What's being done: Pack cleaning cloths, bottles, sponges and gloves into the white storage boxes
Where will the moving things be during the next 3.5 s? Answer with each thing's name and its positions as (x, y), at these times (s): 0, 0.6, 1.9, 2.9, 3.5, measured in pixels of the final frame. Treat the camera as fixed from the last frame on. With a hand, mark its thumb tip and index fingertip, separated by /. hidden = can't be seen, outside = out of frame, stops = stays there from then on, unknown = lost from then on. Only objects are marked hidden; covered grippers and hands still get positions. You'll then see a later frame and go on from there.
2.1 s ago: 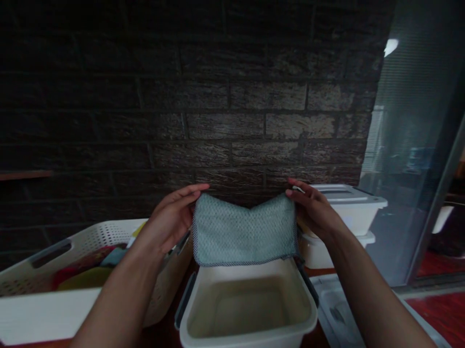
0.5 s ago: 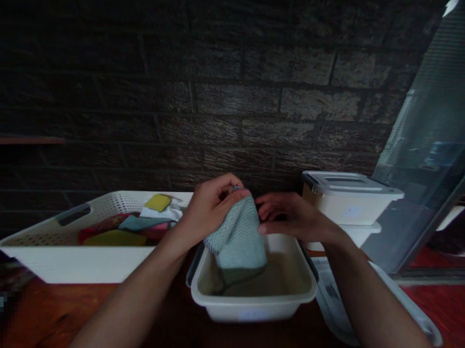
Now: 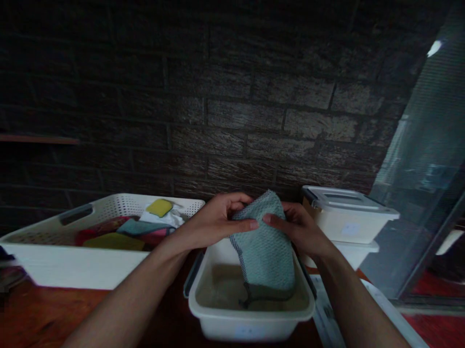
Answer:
teal cleaning cloth: (264, 246) (251, 257) (288, 230) (293, 222) (297, 215)
left hand: (260, 225)/(259, 214) (263, 220)/(257, 227) (269, 232)/(256, 238) (258, 215)/(252, 226) (261, 221)/(253, 220)
right hand: (265, 220)/(259, 222) (267, 226)/(263, 218) (324, 185)/(322, 190) (337, 179)/(334, 185) (344, 177)/(340, 182)

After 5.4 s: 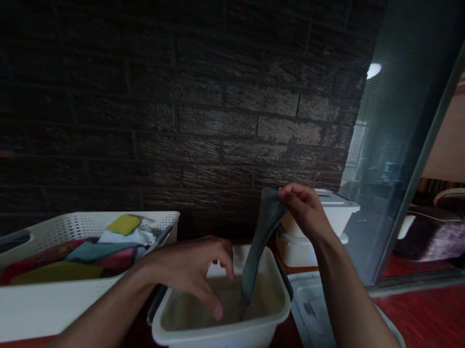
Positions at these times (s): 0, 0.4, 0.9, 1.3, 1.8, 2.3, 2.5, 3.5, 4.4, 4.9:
teal cleaning cloth: (260, 242) (244, 259) (241, 247) (229, 264) (245, 251) (258, 233) (263, 230) (242, 220) (234, 272) (231, 295)
right hand: (281, 193)/(281, 199) (263, 228)/(254, 208) (267, 222)/(255, 209) (246, 225)/(244, 229) (262, 203)/(265, 215) (289, 184)/(287, 196) (299, 179)/(298, 192) (284, 199)/(287, 211) (271, 233)/(274, 246) (257, 255)/(260, 261)

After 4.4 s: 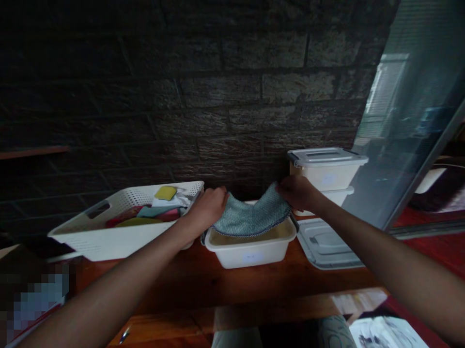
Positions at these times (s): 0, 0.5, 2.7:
teal cleaning cloth: (251, 217) (251, 231) (250, 240)
left hand: (227, 195)/(224, 202) (228, 212)/(232, 216) unknown
right hand: (278, 188)/(281, 198) (269, 206)/(271, 210) (264, 245)/(253, 242)

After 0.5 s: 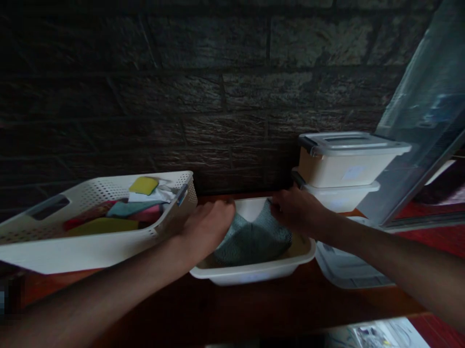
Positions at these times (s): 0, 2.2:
right hand: (276, 206)/(278, 210) (267, 251)/(253, 247)

